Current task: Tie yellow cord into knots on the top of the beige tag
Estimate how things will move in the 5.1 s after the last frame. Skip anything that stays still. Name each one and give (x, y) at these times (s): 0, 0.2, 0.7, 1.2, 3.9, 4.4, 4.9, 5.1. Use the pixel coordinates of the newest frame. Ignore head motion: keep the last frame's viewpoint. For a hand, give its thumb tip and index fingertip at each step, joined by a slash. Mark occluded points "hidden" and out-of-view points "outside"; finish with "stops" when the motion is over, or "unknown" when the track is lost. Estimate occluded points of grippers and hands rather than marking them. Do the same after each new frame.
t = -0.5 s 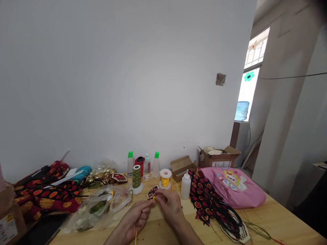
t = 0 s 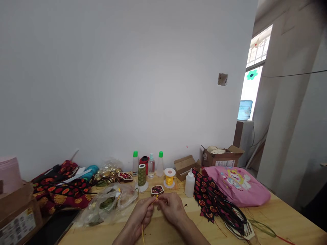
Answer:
right hand: (162, 201)/(156, 205) (159, 199)/(154, 197) (159, 198)/(153, 199) (159, 198)/(156, 205) (193, 189)/(190, 218) (163, 187)/(164, 202) (160, 190)/(165, 201) (163, 190)/(168, 198)

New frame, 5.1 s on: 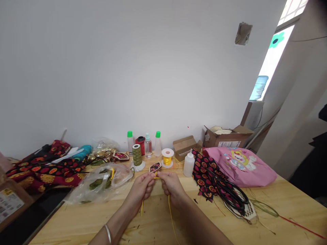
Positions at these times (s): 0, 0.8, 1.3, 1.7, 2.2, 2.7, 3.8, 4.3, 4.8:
right hand: (158, 171)/(163, 179) (153, 174)/(152, 178) (154, 175)/(152, 177) (155, 177)/(154, 179) (155, 176)/(154, 177) (156, 176)/(156, 178) (156, 173)/(154, 176) (158, 173)/(156, 175) (157, 172)/(157, 176)

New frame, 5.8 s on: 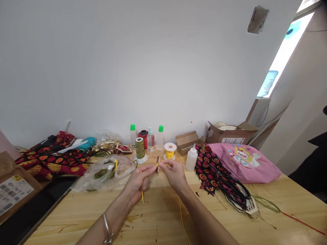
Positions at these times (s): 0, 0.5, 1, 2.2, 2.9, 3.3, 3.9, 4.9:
left hand: (156, 167)/(157, 168) (157, 169)/(158, 170) (158, 168)/(161, 169) (159, 168)/(160, 171) (160, 169)/(161, 170) (159, 167)/(162, 167) (158, 169)/(161, 172) (158, 170)/(160, 176)
right hand: (160, 164)/(158, 166) (160, 165)/(160, 168) (159, 165)/(157, 168) (161, 164)/(164, 173) (163, 163)/(168, 172) (161, 166)/(159, 166) (160, 169)/(158, 169) (159, 163)/(157, 170)

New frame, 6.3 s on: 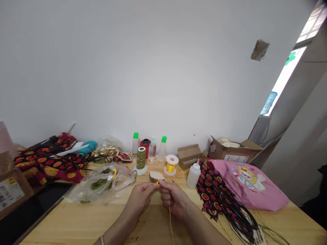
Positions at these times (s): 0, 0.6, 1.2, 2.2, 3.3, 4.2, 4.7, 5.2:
beige tag with dark red patterned face: (157, 176) (161, 179) (160, 180) stops
yellow cord: (158, 182) (162, 184) (160, 187) (161, 187) (161, 188) stops
left hand: (158, 183)/(158, 191) (159, 184)/(155, 197) (159, 189)/(161, 198) (160, 188)/(162, 195) (161, 189)/(164, 194) (164, 193)/(164, 205) (162, 191)/(164, 196) (162, 193)/(164, 200)
right hand: (161, 179)/(163, 186) (163, 183)/(165, 190) (163, 188)/(161, 191) (164, 185)/(161, 186) (164, 183)/(163, 188) (161, 185)/(162, 190) (167, 181)/(168, 188) (165, 183)/(165, 191)

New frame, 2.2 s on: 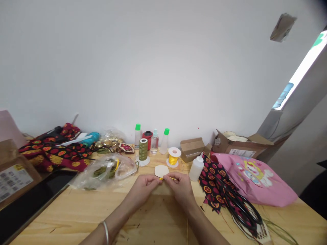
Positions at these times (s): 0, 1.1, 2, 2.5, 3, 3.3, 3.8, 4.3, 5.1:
left hand: (162, 180)/(164, 186) (162, 181)/(166, 186) (165, 184)/(165, 195) (164, 182)/(165, 188) (163, 184)/(165, 191) (163, 184)/(164, 191) (162, 183)/(163, 189) (162, 182)/(159, 192) (160, 179)/(158, 189)
right hand: (165, 176)/(163, 178) (165, 175)/(165, 180) (162, 177)/(163, 182) (168, 173)/(170, 180) (166, 175)/(166, 182) (165, 177)/(165, 182) (166, 181)/(162, 180) (162, 185)/(159, 181) (162, 179)/(160, 181)

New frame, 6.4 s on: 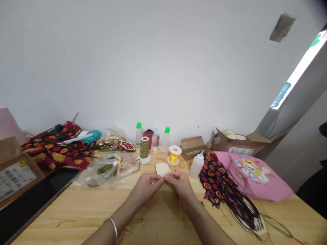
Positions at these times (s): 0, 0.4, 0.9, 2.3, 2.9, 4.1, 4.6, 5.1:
beige tag with dark red patterned face: (162, 169) (164, 170) (164, 168) (169, 170) (168, 174) (167, 171) stops
left hand: (165, 178)/(166, 185) (164, 181)/(163, 194) (163, 178)/(165, 179) (165, 177)/(166, 182) (166, 181)/(167, 185) (163, 179)/(163, 182) (163, 178)/(163, 180) (162, 177)/(161, 183)
right hand: (165, 176)/(167, 181) (164, 177)/(165, 181) (164, 176)/(165, 181) (165, 174)/(165, 177) (166, 173)/(166, 174) (169, 174)/(173, 179) (167, 180)/(161, 180) (163, 181)/(159, 176)

